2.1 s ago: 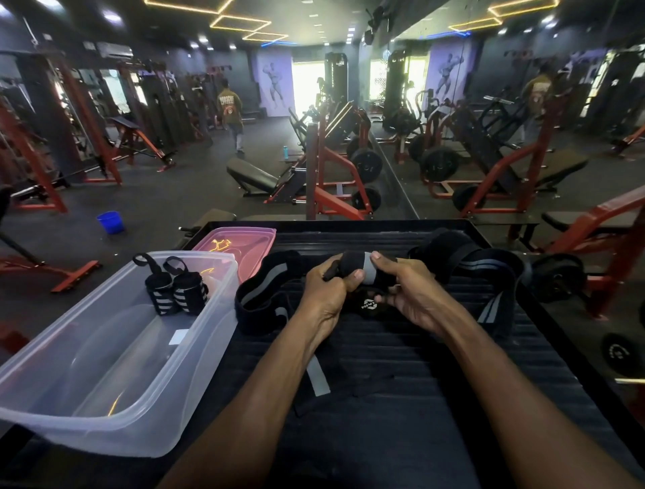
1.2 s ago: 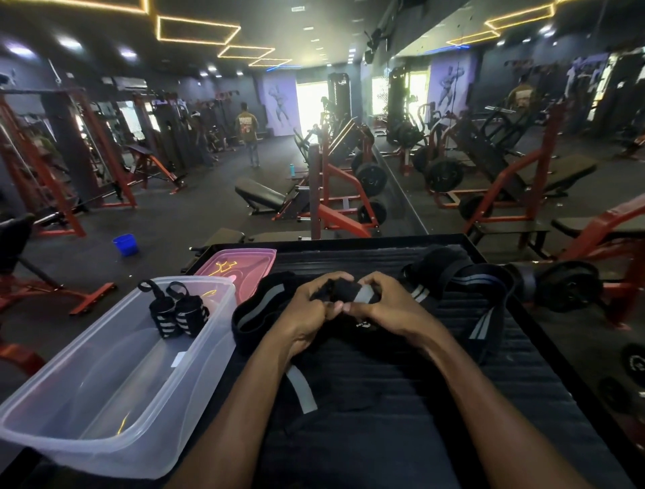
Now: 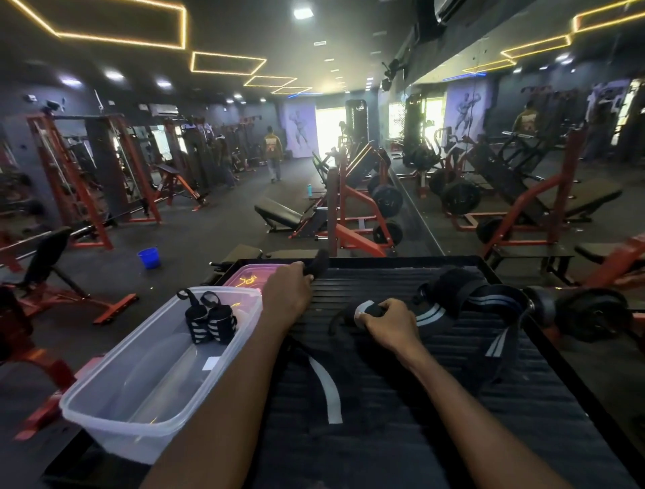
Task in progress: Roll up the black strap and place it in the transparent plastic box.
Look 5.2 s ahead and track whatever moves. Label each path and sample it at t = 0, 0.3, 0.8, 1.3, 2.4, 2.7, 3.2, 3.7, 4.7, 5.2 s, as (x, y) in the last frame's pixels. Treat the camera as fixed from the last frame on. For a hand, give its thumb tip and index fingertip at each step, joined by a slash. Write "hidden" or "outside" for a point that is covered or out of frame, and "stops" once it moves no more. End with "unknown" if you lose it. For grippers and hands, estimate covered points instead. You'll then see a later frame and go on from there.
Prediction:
black strap with one grey stripe: (365, 313) (339, 304) (326, 313) stops
black strap with one grey stripe: (297, 343) (286, 354) (287, 361) (316, 358) (366, 357) (369, 371) (378, 348) (387, 359) (386, 358) (389, 354)
left hand: (309, 275)/(304, 275) (283, 289)/(282, 287) (284, 300)/(275, 277) (285, 307)/(284, 297) (381, 280)/(388, 281) (402, 286)/(398, 276) (381, 273)/(383, 279) (387, 293)/(394, 304) (376, 297)/(379, 290) (381, 299)/(389, 292)
right hand: (356, 314)/(371, 316) (336, 308)/(353, 305) (303, 374)/(315, 369) (355, 320)/(355, 322) (380, 278)/(394, 251) (392, 261)/(381, 277) (392, 279)/(386, 279) (398, 293)/(393, 289) (398, 293)/(396, 294) (397, 290)/(399, 289)

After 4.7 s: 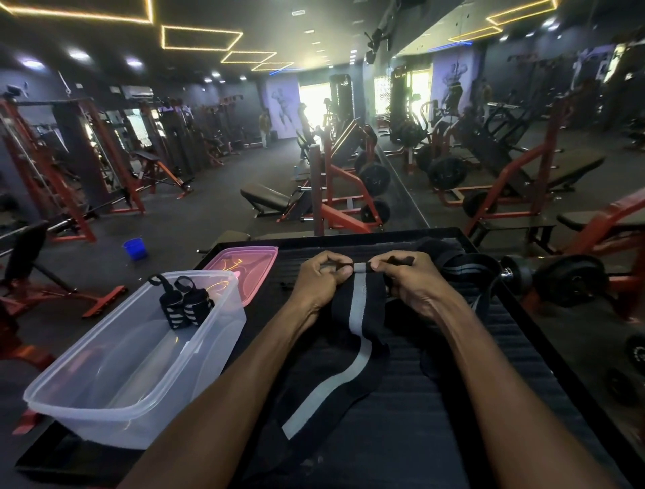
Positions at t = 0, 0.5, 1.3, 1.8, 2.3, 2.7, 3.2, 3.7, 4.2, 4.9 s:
black strap with one grey stripe: (360, 331) (363, 327) (362, 328) (361, 331) (382, 334) (374, 333) (363, 330) stops
left hand: (350, 272)/(352, 265) (355, 273)/(363, 266) (351, 280)/(358, 276) (345, 288)/(354, 283) (353, 276)/(359, 277) (341, 279)/(349, 279) (345, 278)/(349, 272) (352, 278)/(359, 271) (354, 278)/(357, 279) (345, 269)/(348, 274)
right hand: (371, 266)/(370, 267) (371, 264)/(372, 262) (366, 271)/(364, 265) (365, 271)/(362, 270) (370, 273)/(364, 261) (369, 267)/(356, 271) (360, 266)/(352, 270) (362, 267)/(357, 265) (364, 275)/(361, 266) (357, 275)/(352, 267)

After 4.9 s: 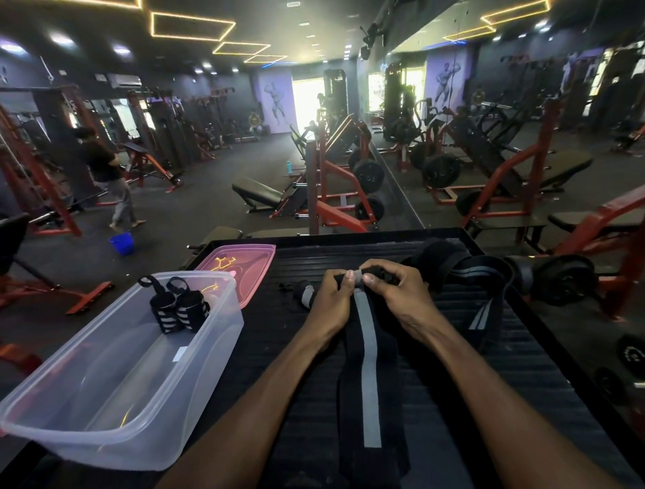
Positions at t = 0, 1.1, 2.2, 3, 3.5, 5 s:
black strap with one grey stripe: (368, 333) (352, 327) (354, 325) (370, 324) (375, 317) (356, 309)
left hand: (351, 271)/(354, 276) (345, 276)/(351, 281) (348, 280)/(351, 275) (363, 278)/(359, 286) (359, 276)/(363, 286) (346, 279)/(352, 277)
right hand: (364, 278)/(359, 269) (364, 283)/(354, 267) (362, 271)/(357, 284) (371, 268)/(368, 281) (370, 281)/(365, 275) (352, 286)/(354, 272)

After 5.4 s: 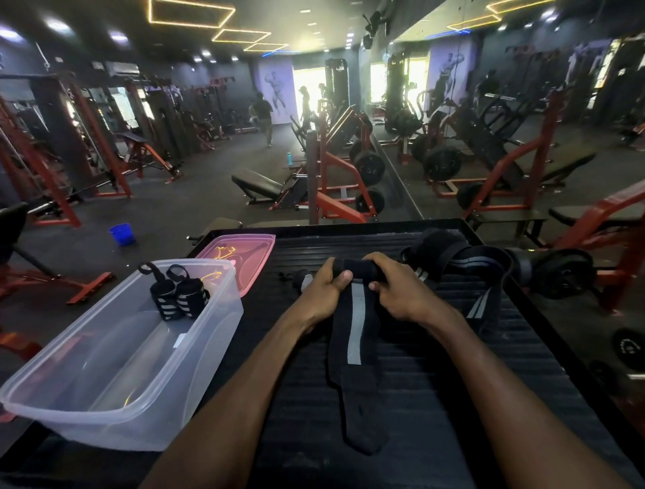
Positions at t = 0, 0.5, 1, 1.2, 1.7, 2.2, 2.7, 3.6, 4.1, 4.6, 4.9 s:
black strap with one grey stripe: (358, 294) (358, 293) (364, 289) (365, 283) (363, 281) (362, 271) (363, 269) (365, 272) (368, 274) (364, 273) (360, 277)
left hand: (352, 270)/(357, 268) (351, 277)/(357, 266) (361, 273)/(362, 268) (365, 276)/(362, 263) (356, 277)/(360, 266) (356, 270)/(358, 262) (351, 258)/(370, 264) (354, 257)/(360, 265) (350, 259)/(368, 272) (353, 265)/(360, 272) (353, 279)/(358, 269)
right hand: (372, 285)/(358, 265) (360, 273)/(359, 269) (363, 268)/(360, 267) (367, 269)/(364, 262) (363, 264)/(361, 266) (361, 266)/(361, 262) (365, 271)/(363, 261) (378, 252)/(372, 269) (380, 254)/(371, 265) (370, 278)/(363, 260) (363, 266)/(360, 271)

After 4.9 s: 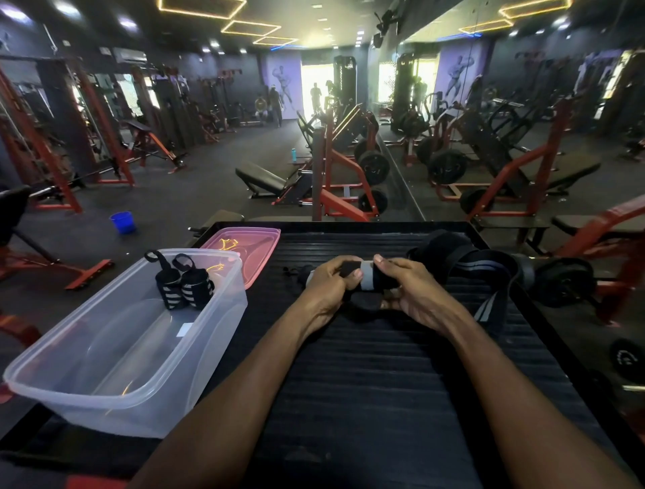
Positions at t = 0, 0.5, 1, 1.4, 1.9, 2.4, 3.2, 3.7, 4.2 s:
black strap with one grey stripe: (306, 277) (306, 277) (306, 277) (306, 277) (304, 272) (309, 263) (129, 260) (143, 285) (144, 288)
black strap with one grey stripe: (367, 275) (368, 271) (362, 268) (290, 251) (287, 268) (288, 252) (142, 263) (162, 283) (152, 289)
left hand: (360, 277)/(365, 267) (362, 284)/(366, 260) (361, 282)/(359, 255) (308, 251)/(285, 249) (298, 278)/(282, 264) (303, 262)/(281, 241) (145, 284)/(134, 266) (142, 296)/(140, 275) (131, 285)/(127, 268)
right hand: (371, 264)/(367, 269) (368, 277)/(369, 264) (363, 268)/(370, 258) (365, 274)/(366, 270) (308, 277)/(322, 270) (317, 281)/(325, 251) (177, 279)/(177, 252) (177, 298)/(186, 272) (167, 301)/(177, 286)

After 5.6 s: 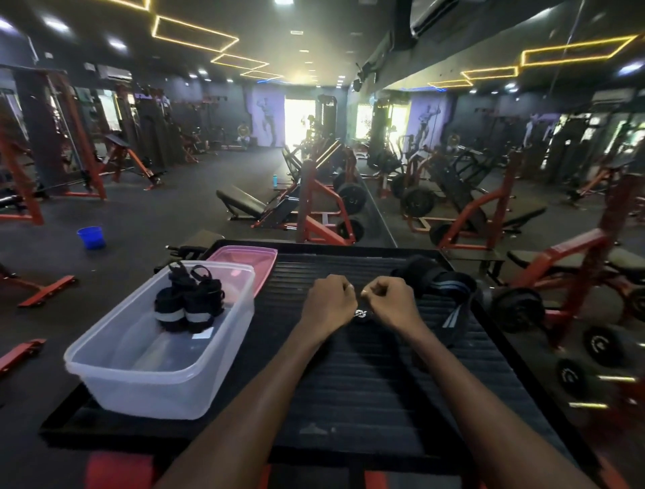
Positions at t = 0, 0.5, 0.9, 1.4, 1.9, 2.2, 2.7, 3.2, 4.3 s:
black strap with two grey stripes: (414, 276) (410, 283) (400, 284) (366, 297) (325, 300) (332, 307) (350, 325) (349, 321) (336, 315)
left hand: (348, 287)/(351, 299) (379, 317)/(373, 314) (370, 306)/(361, 294) (333, 255)/(351, 264) (310, 265)/(310, 269) (309, 272)/(316, 271) (342, 277)/(356, 290) (355, 266)/(364, 286) (338, 287)/(336, 274)
right hand: (367, 296)/(364, 301) (415, 285)/(429, 283) (416, 263)/(420, 253) (375, 276)/(358, 258) (341, 306)/(328, 303) (343, 309)/(328, 297) (360, 263)/(363, 269) (365, 279)/(376, 277) (353, 286)/(363, 275)

